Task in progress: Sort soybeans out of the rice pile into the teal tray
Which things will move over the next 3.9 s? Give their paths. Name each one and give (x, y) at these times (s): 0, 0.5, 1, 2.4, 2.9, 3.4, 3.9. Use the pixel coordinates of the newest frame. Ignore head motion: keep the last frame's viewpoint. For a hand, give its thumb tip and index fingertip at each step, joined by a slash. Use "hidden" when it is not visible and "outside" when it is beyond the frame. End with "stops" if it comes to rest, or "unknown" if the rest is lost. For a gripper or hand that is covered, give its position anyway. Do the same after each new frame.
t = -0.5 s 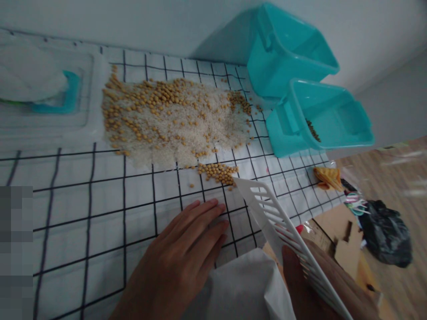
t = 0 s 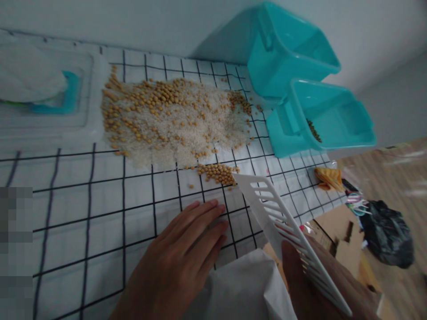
white slotted plastic divider: hidden (287, 236) (288, 231) (299, 212) (300, 210) (295, 212) (287, 214)
left hand: (216, 240)/(228, 225) (216, 239)/(228, 224) (214, 240)/(228, 225) (227, 178)/(236, 143) (274, 143)/(295, 142) (271, 147)/(285, 156) (260, 147)/(272, 156)

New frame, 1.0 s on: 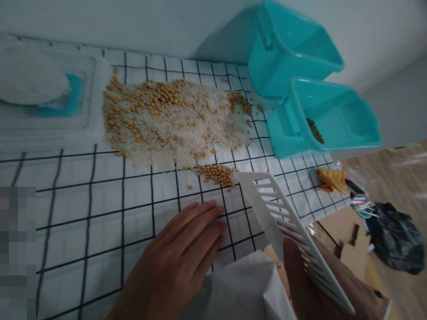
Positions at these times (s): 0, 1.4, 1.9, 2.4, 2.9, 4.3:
white slotted plastic divider: (287, 235) (298, 215) (299, 213) (294, 215) (285, 218) hidden
left hand: (212, 242)/(227, 226) (224, 180)/(233, 144) (271, 144)/(294, 143) (268, 149)/(284, 158) (256, 149)/(270, 158) (253, 142)/(264, 133)
right hand: (291, 245)/(297, 221) (301, 226)/(302, 206) (301, 219)/(295, 210) (296, 222)/(288, 210) (285, 228)/(280, 211) unknown

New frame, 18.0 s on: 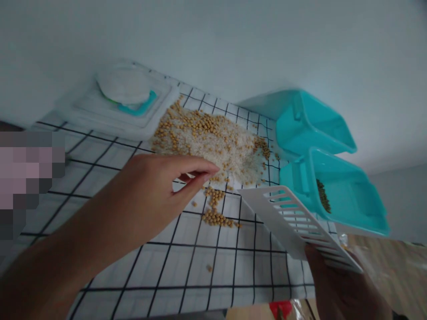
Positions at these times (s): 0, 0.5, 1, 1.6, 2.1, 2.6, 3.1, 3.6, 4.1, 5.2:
white slotted plastic divider: (297, 226) (290, 216) (287, 220) (280, 229) (280, 234) (287, 236) (288, 236) (281, 215) (289, 219) (275, 226)
small cluster of soybeans: (216, 211) (216, 211) (216, 210) (214, 211) (210, 213) (211, 221) stops
left hand: (213, 178)/(220, 171) (199, 177)/(208, 169) (199, 177)/(208, 170) (201, 180)/(209, 171) (202, 180)/(210, 171) (202, 179)/(210, 171) (203, 179)/(210, 173) (202, 180)/(209, 175) (200, 182)/(208, 175) (220, 207)/(232, 201)
right hand: (310, 246)/(314, 241) (303, 237)/(312, 236) (299, 244)/(307, 240) (297, 250)/(306, 245) (297, 254)/(308, 247) (303, 252)/(313, 248) (303, 256)/(313, 251) (292, 237)/(302, 230) (299, 241)/(311, 231) (294, 244)/(303, 236)

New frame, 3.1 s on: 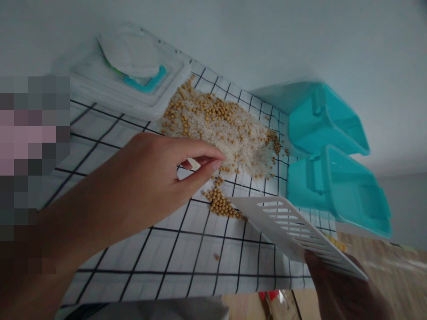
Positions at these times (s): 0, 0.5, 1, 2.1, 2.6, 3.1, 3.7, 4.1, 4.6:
white slotted plastic divider: (294, 231) (287, 211) (295, 215) (287, 221) (288, 222) (290, 222) (296, 209) (300, 207) (263, 166)
left hand: (220, 167)/(226, 162) (219, 168)/(225, 163) (217, 170)/(224, 163) (235, 197)/(247, 192) (234, 199)/(245, 194) (235, 201)/(246, 195) (231, 175)/(240, 165) (243, 179)/(253, 161) (210, 150)/(214, 144)
right hand: (309, 251)/(317, 247) (299, 232)/(307, 226) (306, 237)/(316, 228) (302, 239)/(310, 233) (304, 240)/(310, 234) (304, 239)/(308, 234) (309, 230)/(315, 228) (313, 232)/(322, 225) (288, 191)/(292, 173)

